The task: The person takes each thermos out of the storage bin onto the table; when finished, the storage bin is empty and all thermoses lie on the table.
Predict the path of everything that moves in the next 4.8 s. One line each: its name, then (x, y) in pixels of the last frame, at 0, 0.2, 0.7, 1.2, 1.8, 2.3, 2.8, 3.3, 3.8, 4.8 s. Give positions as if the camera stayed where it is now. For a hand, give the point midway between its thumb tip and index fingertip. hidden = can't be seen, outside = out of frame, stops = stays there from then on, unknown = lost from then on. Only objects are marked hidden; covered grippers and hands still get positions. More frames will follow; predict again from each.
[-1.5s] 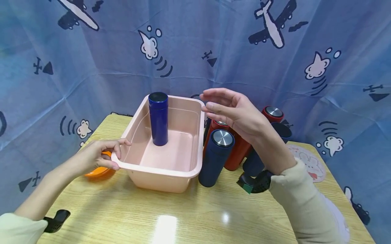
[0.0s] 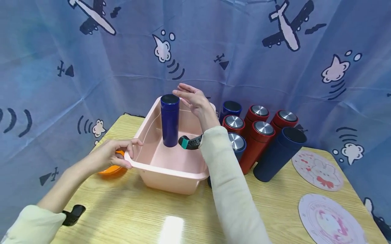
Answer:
glossy blue thermos with black top: (170, 121) (170, 121) (170, 121) (170, 122) (169, 123) (170, 126) (166, 123) (170, 121) (182, 115) (239, 139)
right hand: (183, 88) (183, 93) (179, 104) (175, 108) (172, 109) (172, 108) (168, 105) (173, 104) (185, 97) (253, 122)

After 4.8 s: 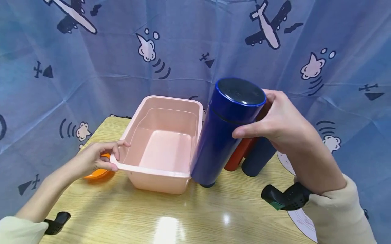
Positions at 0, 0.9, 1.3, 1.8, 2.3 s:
glossy blue thermos with black top: (221, 133) (249, 165) (255, 174) (262, 177) hidden
right hand: (236, 117) (265, 156) (267, 165) (274, 164) unknown

